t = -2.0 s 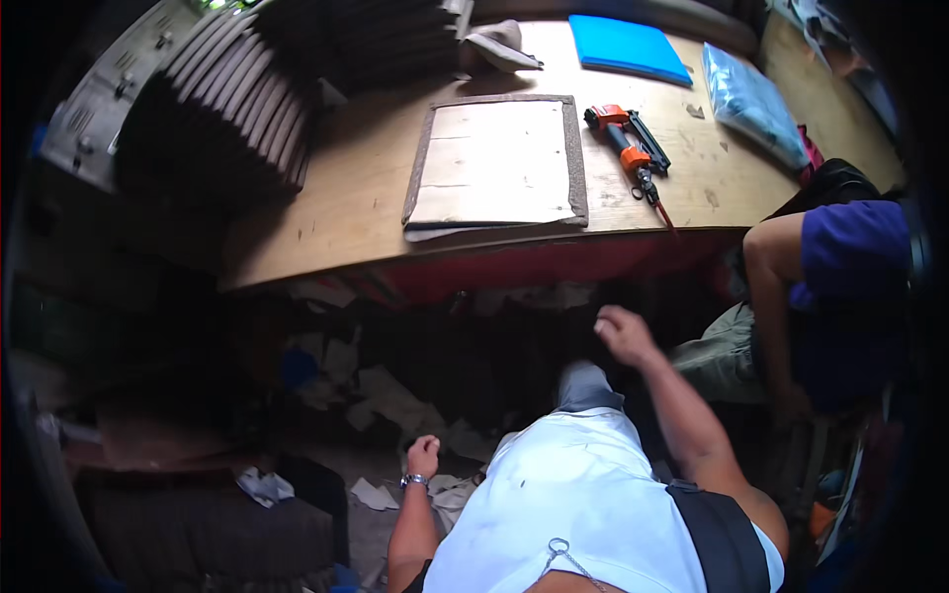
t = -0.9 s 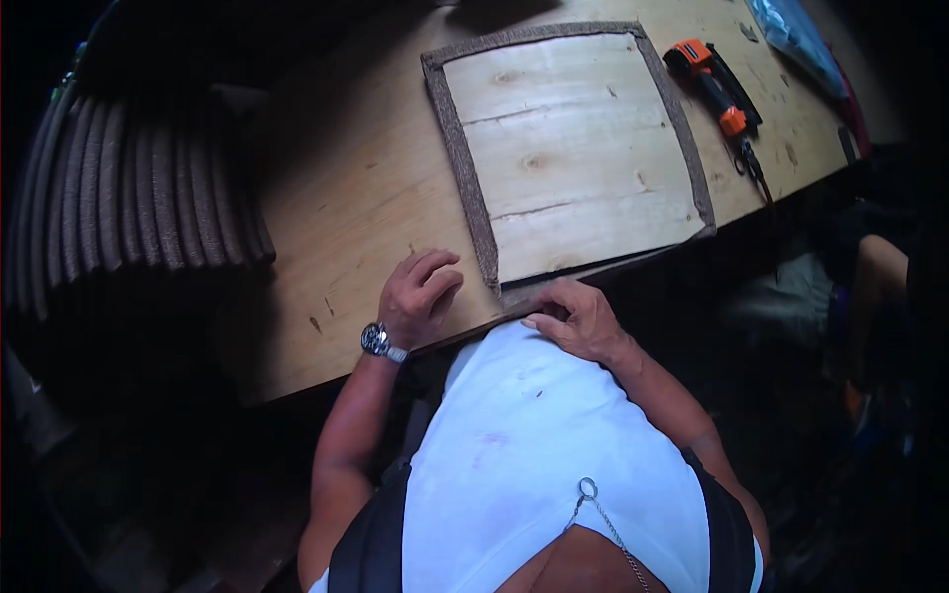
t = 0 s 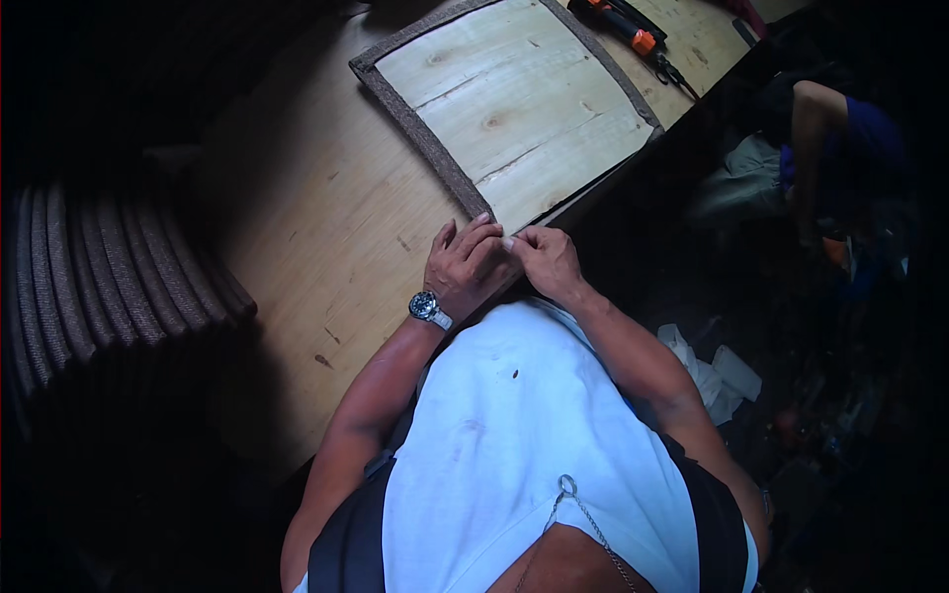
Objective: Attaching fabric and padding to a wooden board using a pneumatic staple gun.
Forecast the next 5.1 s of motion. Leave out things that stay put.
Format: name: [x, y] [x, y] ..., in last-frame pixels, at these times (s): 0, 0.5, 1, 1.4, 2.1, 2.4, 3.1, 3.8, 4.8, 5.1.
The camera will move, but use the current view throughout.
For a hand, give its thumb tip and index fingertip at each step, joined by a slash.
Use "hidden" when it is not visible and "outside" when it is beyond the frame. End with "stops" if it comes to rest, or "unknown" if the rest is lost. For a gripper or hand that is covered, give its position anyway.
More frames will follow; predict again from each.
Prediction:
orange pneumatic staple gun: [620, 19] [620, 19] [620, 19] [620, 19] [620, 19] [611, 12] [698, 60] [565, 281] [551, 274] [542, 266]
left hand: [500, 263]/[500, 241] [505, 242]/[501, 234] [501, 252]/[506, 236] [497, 256]/[503, 243] [485, 236]/[479, 219] [478, 247]/[471, 213] [487, 236]/[478, 199] [494, 228]/[491, 185] [495, 223]/[496, 188] [486, 213]/[490, 179]
right hand: [507, 242]/[513, 250] [502, 229]/[516, 241] [477, 142]/[477, 103] [470, 153]/[469, 107] [483, 167]/[477, 121] [602, 32]/[621, 5] [685, 77]/[690, 67] [543, 319]/[558, 293] [535, 312]/[543, 295] [527, 303]/[535, 288]

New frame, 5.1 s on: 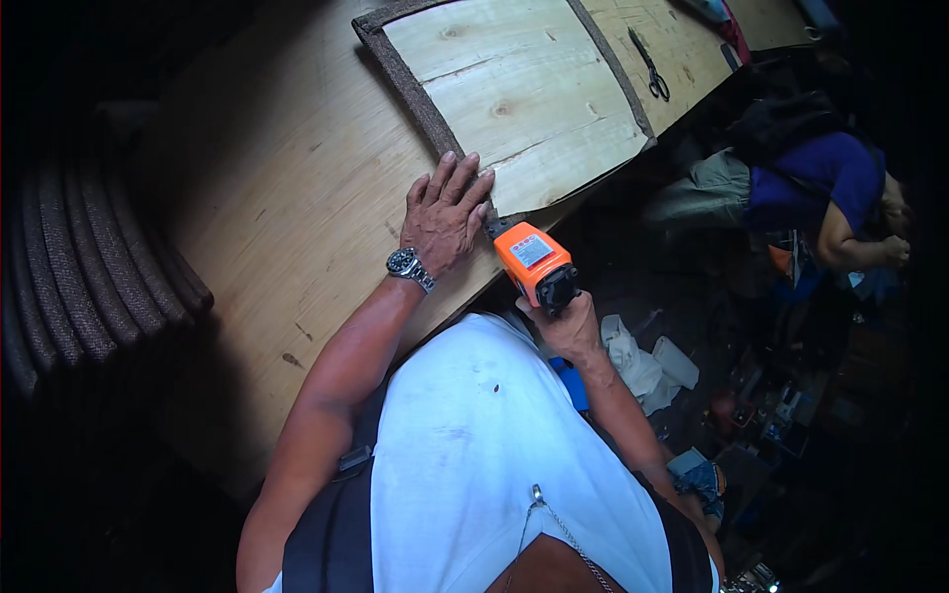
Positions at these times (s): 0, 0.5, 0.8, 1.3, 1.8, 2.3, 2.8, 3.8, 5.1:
wooden board with brown fabric edges: [512, 96] [523, 108] [535, 123] [528, 128] [499, 120] [477, 126] [483, 120] [524, 115] [519, 117]
orange pneumatic staple gun: [534, 267] [575, 286] [666, 258] [662, 194] [653, 144] [646, 177] [654, 156] [655, 238] [644, 217]
left hand: [479, 207]/[488, 172] [469, 246]/[457, 198] [546, 255]/[523, 206] [571, 231]/[576, 217] [574, 226]/[575, 212] [579, 231]/[572, 226] [599, 206]/[589, 199] [595, 197]/[585, 199] [587, 214]/[575, 206]
right hand: [521, 304]/[528, 288] [567, 324]/[572, 306] [659, 272]/[655, 278] [673, 209]/[666, 209] [651, 146]/[654, 158] [652, 189]/[652, 187] [655, 165]/[657, 182] [652, 264]/[650, 253] [642, 238]/[637, 235]

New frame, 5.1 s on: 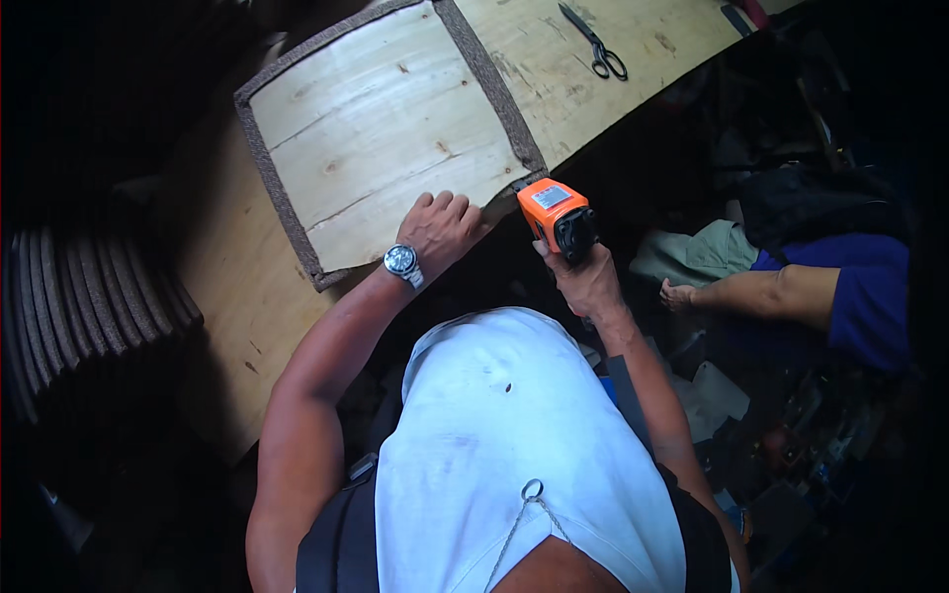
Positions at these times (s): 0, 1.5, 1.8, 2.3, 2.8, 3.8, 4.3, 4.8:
orange pneumatic staple gun: [558, 219] [563, 223] [561, 239] [555, 229] [550, 231] [524, 232] stops
left hand: [484, 224]/[466, 217] [483, 234]/[475, 225] [485, 231]/[469, 228] [474, 204]/[463, 192] [475, 201]/[467, 191] [437, 251]/[429, 234] [448, 247]/[447, 233] [454, 224]/[439, 221]
right hand: [537, 248]/[550, 243] [542, 251]/[552, 249] [538, 268]/[552, 255] [531, 253]/[542, 242] [526, 256]/[538, 247] [504, 262]/[521, 250] stops

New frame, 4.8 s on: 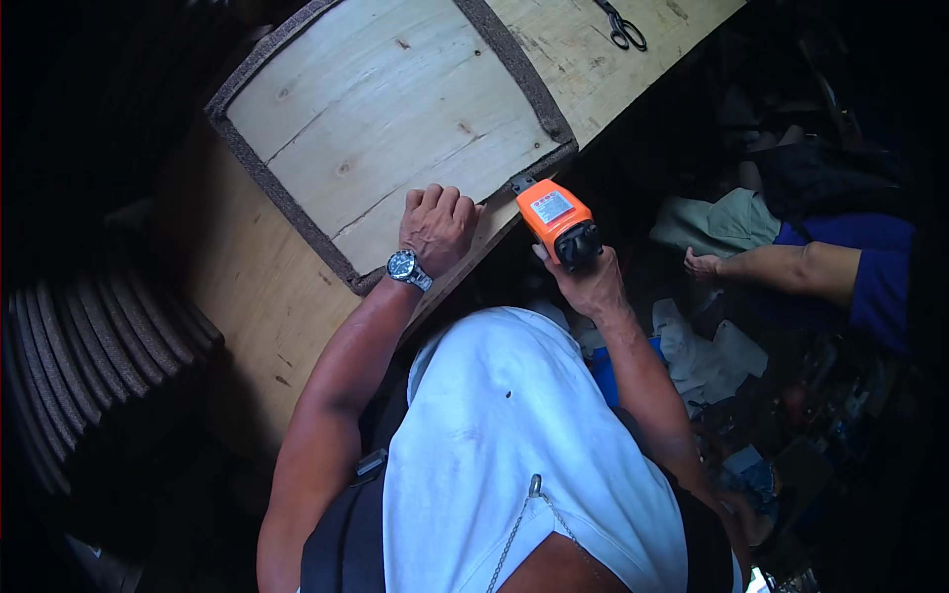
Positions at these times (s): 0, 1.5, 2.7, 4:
wooden board with brown fabric edges: [390, 130] [385, 131] [396, 150] [394, 151]
orange pneumatic staple gun: [558, 224] [529, 241] [561, 229] [534, 274]
left hand: [482, 217]/[466, 215] [469, 216]/[459, 202] [489, 248]/[471, 251] [468, 241]/[459, 234]
right hand: [540, 253]/[551, 243] [510, 270]/[524, 255] [551, 264]/[565, 249] [525, 305]/[537, 297]

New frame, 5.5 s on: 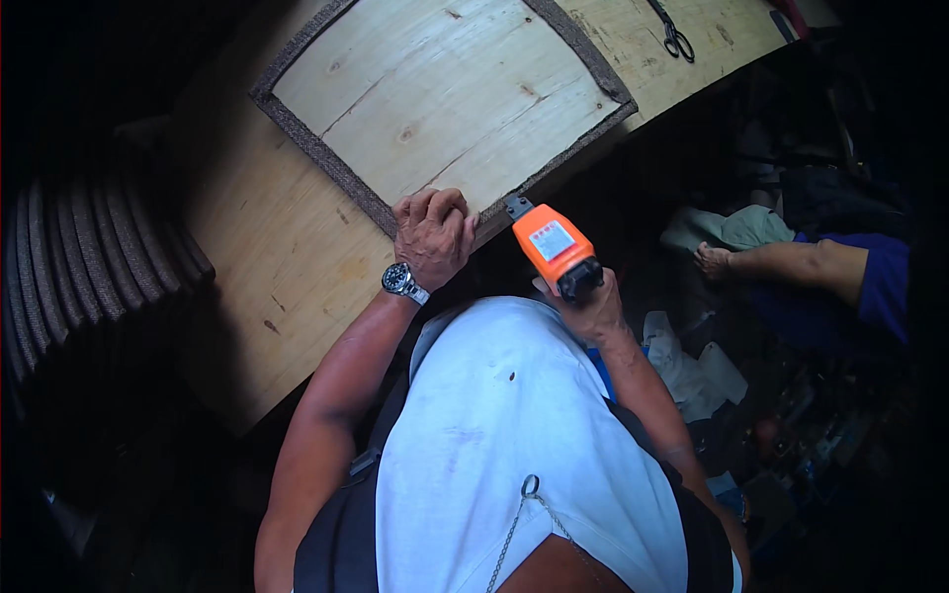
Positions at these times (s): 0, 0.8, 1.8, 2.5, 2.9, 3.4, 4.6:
wooden board with brown fabric edges: [440, 101] [421, 100] [415, 98] [404, 104] [401, 108] [403, 111] [435, 72]
orange pneumatic staple gun: [556, 252] [542, 261] [514, 269] [509, 273] [501, 285] [639, 246] [683, 94]
left hand: [472, 217]/[463, 218] [471, 245]/[454, 235] [454, 221]/[446, 216] [443, 228]/[441, 209] [436, 230]/[434, 209] [461, 254]/[436, 202] [335, 164]/[315, 170]
right hand: [540, 283]/[550, 271] [527, 289]/[541, 277] [508, 296]/[518, 282] [505, 309]/[513, 294] [500, 321]/[505, 291] [622, 257]/[626, 243] [670, 124]/[662, 93]

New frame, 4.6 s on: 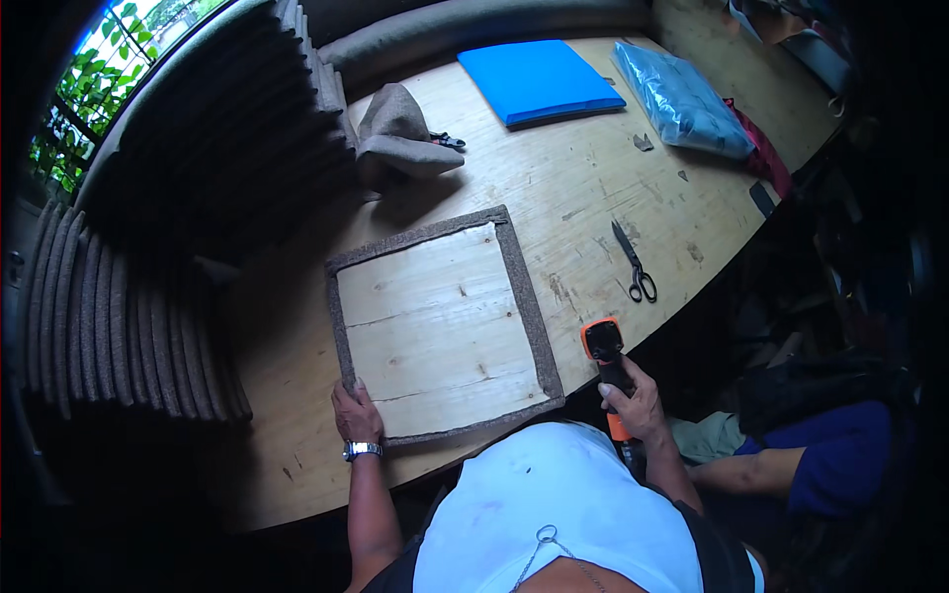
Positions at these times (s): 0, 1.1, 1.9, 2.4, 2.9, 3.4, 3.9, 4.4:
wooden board with brown fabric edges: [437, 329] [383, 372] [375, 433] [375, 433] hidden hidden hidden hidden
orange pneumatic staple gun: [609, 371] [617, 241] hidden hidden hidden hidden hidden hidden
large cream fabric scrap: hidden hidden [426, 512] [426, 512] [426, 512] [419, 513] [432, 489] [471, 489]
left hand: [358, 381]/[343, 377] [427, 413]/[394, 416] [588, 488]/[584, 489] [575, 477]/[577, 473] [493, 515]/[495, 513] [428, 512]/[430, 509] [443, 459]/[442, 461] [501, 537]/[499, 529]
right hand: [605, 387]/[608, 355] [524, 327]/[500, 310] [472, 471]/[460, 469] [287, 501]/[259, 488] [302, 439]/[284, 435] [348, 406]/[337, 392] [310, 462]/[306, 443] [287, 512]/[259, 512]

